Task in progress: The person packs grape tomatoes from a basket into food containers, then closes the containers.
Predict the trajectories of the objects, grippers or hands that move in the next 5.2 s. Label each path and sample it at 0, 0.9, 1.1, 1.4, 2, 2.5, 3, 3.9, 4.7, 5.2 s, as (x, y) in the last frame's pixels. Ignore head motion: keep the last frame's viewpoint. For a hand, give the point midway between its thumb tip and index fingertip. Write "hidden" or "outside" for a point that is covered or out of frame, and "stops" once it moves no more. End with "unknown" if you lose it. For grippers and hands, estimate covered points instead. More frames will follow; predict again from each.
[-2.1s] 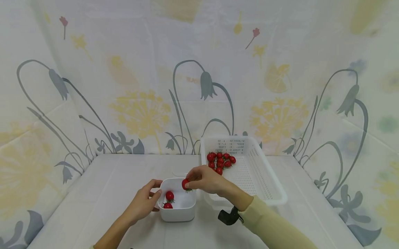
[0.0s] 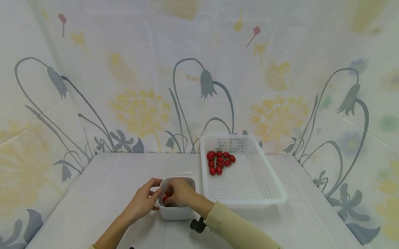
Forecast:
right hand: (168, 198) (175, 193) (179, 192) (186, 189) (204, 180) (222, 166) (228, 160) (224, 167) (220, 171) (220, 173)

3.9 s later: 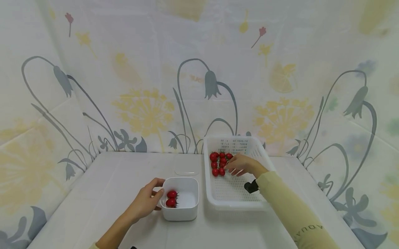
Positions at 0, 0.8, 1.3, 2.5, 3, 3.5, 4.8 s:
red grape tomato: (222, 172) (222, 172) (222, 173) (220, 174) (220, 170) (217, 169) (196, 176)
right hand: (227, 168) (223, 172) (223, 174) (222, 174) (222, 170) (220, 170) (198, 177)

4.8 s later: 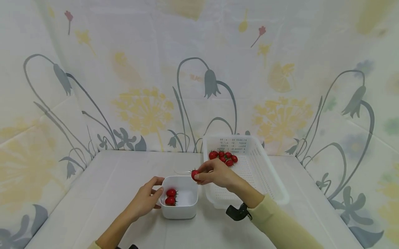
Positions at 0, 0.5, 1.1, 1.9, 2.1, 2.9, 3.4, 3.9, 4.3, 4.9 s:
red grape tomato: (196, 175) (185, 181) (173, 188) (169, 193) (169, 196) (174, 199) stops
right hand: (197, 176) (186, 182) (175, 189) (171, 194) (170, 196) (180, 193) (191, 188) (206, 180) (216, 174) (225, 166)

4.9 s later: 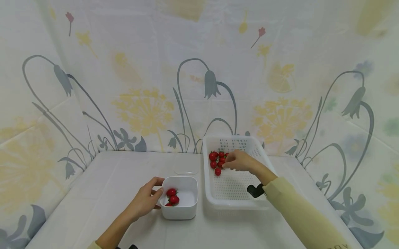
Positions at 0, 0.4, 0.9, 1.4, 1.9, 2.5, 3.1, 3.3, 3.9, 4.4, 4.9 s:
red grape tomato: (218, 172) (218, 172) (218, 172) (217, 172) (216, 173) (215, 171) (215, 170) (215, 170) (214, 171) (209, 176) (201, 179)
right hand: (225, 166) (224, 166) (222, 170) (219, 171) (217, 174) (216, 171) (216, 170) (217, 170) (216, 171) (211, 176) (202, 179)

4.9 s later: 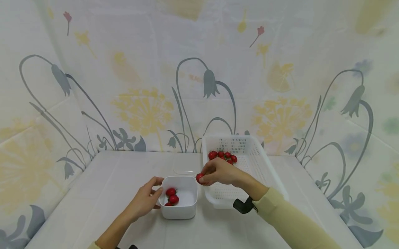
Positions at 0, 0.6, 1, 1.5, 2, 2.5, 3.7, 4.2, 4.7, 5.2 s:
red grape tomato: (200, 178) (182, 183) (172, 189) (167, 196) (168, 198) stops
right hand: (202, 179) (184, 183) (174, 191) (169, 197) (170, 199) (177, 190) (209, 174) (221, 165) (227, 160) (228, 160)

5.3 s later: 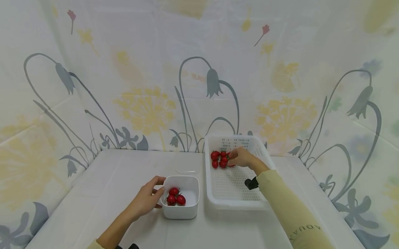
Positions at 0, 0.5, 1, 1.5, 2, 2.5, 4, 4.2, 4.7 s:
red grape tomato: (223, 164) (223, 164) (221, 168) (220, 171) (218, 169) (215, 170) (208, 166) (204, 169) (195, 175)
right hand: (230, 161) (226, 164) (224, 168) (222, 171) (219, 170) (218, 170) (210, 167) (206, 169) (197, 175)

